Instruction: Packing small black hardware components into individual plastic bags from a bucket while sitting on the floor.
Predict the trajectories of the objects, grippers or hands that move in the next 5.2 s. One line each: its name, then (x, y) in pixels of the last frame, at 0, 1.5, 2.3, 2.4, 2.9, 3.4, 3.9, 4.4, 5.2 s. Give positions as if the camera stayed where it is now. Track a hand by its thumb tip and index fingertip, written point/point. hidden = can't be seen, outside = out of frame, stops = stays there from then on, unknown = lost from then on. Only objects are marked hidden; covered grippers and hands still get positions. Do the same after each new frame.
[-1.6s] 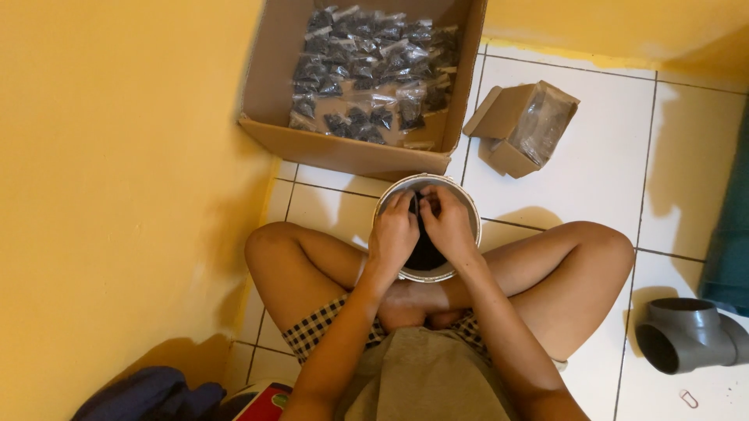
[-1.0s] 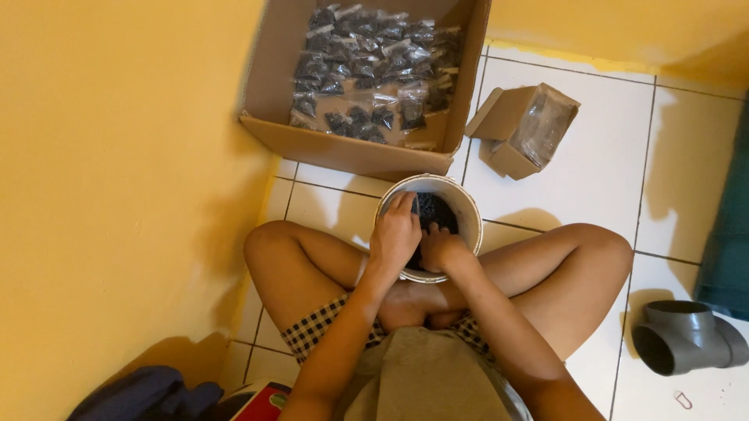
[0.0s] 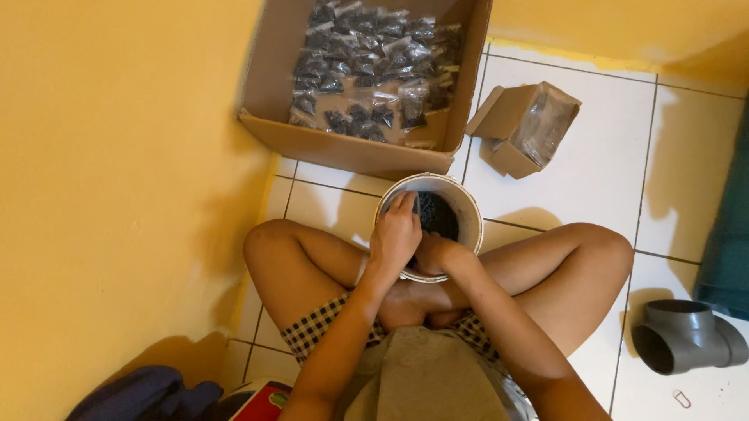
right hand: (411, 265)/(416, 248) (430, 265)/(431, 263) (415, 268)/(425, 264) (419, 269)/(426, 263) (430, 231)/(430, 229) (425, 205)/(426, 204) (419, 202)/(426, 194) (419, 204)/(419, 198) (427, 197)/(429, 186)

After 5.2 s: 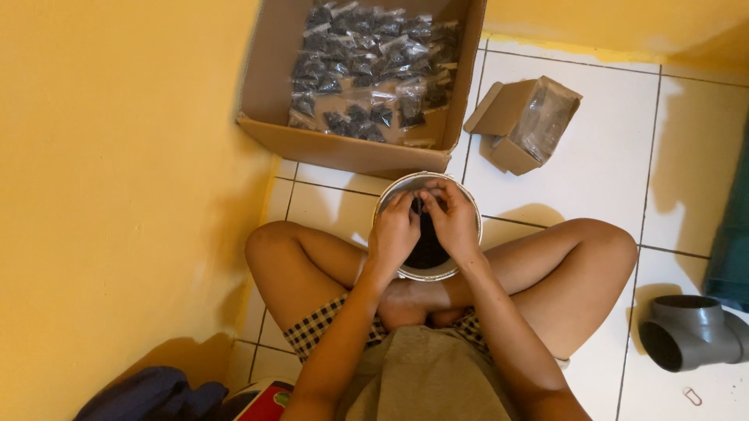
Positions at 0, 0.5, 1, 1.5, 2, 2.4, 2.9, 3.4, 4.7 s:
small clear plastic bag of black parts: (417, 206) (414, 208) (417, 204) (416, 205) (415, 206) (418, 208) (418, 237) (427, 236) (429, 248)
left hand: (409, 213)/(416, 196) (411, 210)/(418, 193) (409, 213)/(419, 195) (408, 213)/(416, 194) (408, 212)/(414, 194) (412, 215)/(421, 198) (407, 228)/(412, 232) (424, 225)/(409, 224) (419, 249)/(414, 248)
right hand: (425, 195)/(426, 184) (413, 203)/(414, 198) (421, 209)/(427, 195) (437, 204)/(427, 179) (416, 204)/(420, 185) (433, 225)/(424, 207) (440, 226)/(443, 224) (461, 211)/(466, 214) (451, 250)/(451, 246)

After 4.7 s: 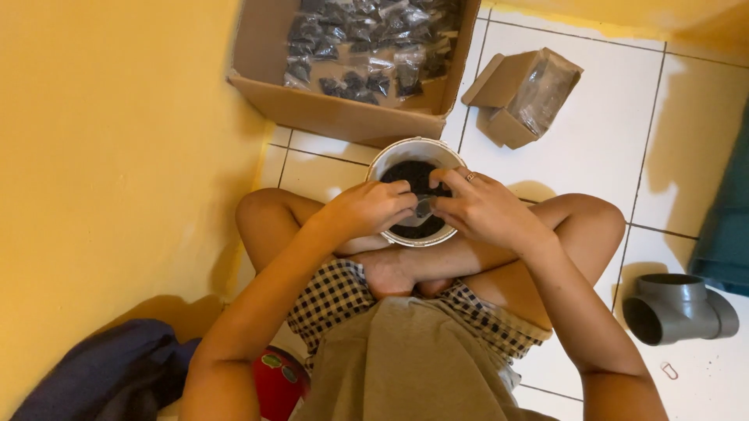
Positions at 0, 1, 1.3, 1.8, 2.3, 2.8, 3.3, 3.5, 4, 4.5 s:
small clear plastic bag of black parts: (419, 210) (418, 190) (413, 185) (411, 173) (408, 183) (413, 179) (419, 225) (419, 227) (421, 230) (418, 223)
left hand: (409, 211)/(404, 210) (414, 191)/(413, 187) (409, 180)/(409, 173) (400, 167)/(395, 163) (405, 162)/(404, 161) (403, 168)/(402, 165) (406, 225)/(406, 217) (407, 222)/(406, 204) (407, 224)/(411, 215) (408, 223)/(398, 193)
right hand: (441, 214)/(441, 210) (438, 188)/(446, 166) (433, 176)/(431, 171) (433, 164)/(428, 163) (436, 170)/(430, 172) (437, 172)/(430, 173) (442, 228)/(437, 221) (441, 227)/(444, 221) (435, 235)/(437, 225) (433, 229)/(439, 225)

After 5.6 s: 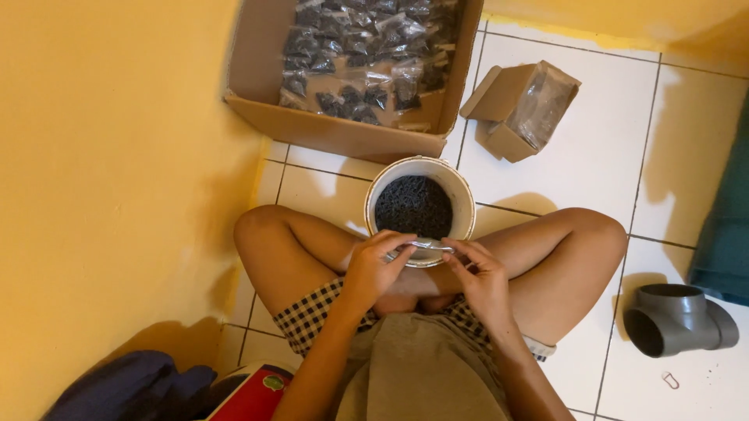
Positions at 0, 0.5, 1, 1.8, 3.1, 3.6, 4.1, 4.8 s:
left hand: (413, 249)/(419, 239) (412, 252)/(412, 249) (415, 241)/(417, 233) (411, 256)/(398, 249) (415, 269)/(421, 254) (419, 265)/(415, 267) (414, 263)/(409, 265) (413, 269)/(410, 267)
right hand: (443, 255)/(443, 242) (444, 252)/(442, 246) (448, 250)/(446, 248) (446, 261)/(443, 255) (442, 266)/(439, 262) (437, 273)/(439, 258) (443, 270)/(436, 268) (442, 263)/(435, 267)

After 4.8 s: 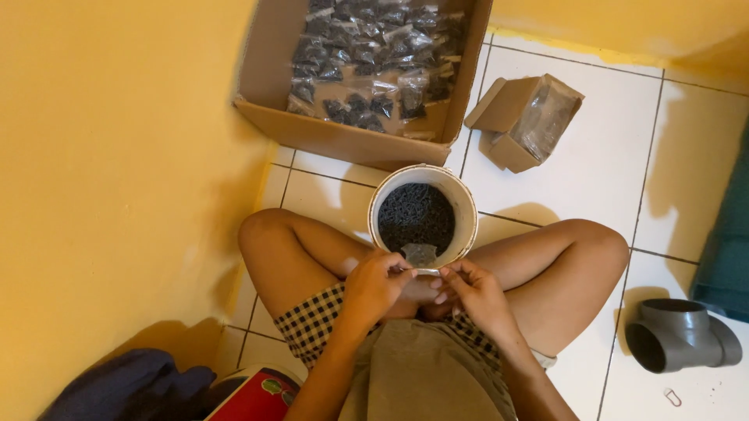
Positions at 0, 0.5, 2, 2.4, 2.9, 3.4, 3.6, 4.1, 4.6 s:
left hand: (415, 274)/(412, 272) (414, 271)/(412, 269) (417, 282)/(419, 269) (416, 273)/(416, 268) (418, 276)/(418, 275) (419, 267)/(419, 263) (418, 266)/(420, 262) (419, 271)/(415, 273) (410, 263)/(388, 269)
right hand: (443, 270)/(437, 274) (436, 271)/(434, 274) (434, 282)/(430, 275) (434, 276)/(436, 277) (435, 273)/(440, 277) (437, 269)/(441, 262) (439, 270)/(435, 264) stops

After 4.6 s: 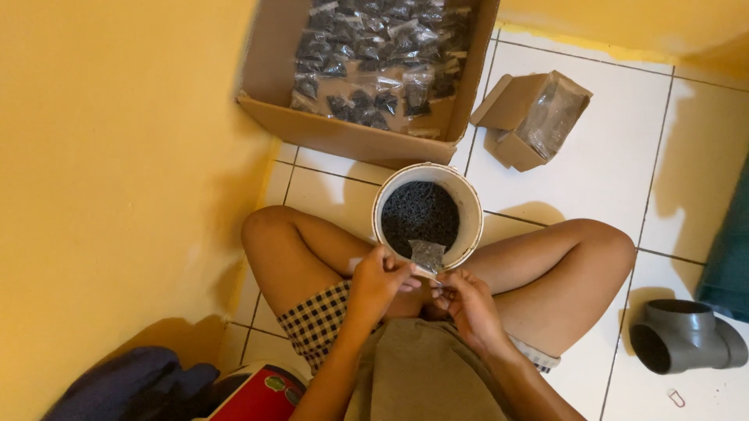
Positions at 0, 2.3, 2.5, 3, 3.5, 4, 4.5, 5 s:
right hand: (443, 276)/(443, 281) (350, 62)/(348, 72) (343, 61)/(345, 73) (350, 103)/(358, 89) (348, 76)/(360, 77) (426, 105)/(425, 110) (423, 225)/(426, 221) (538, 160)/(535, 156)

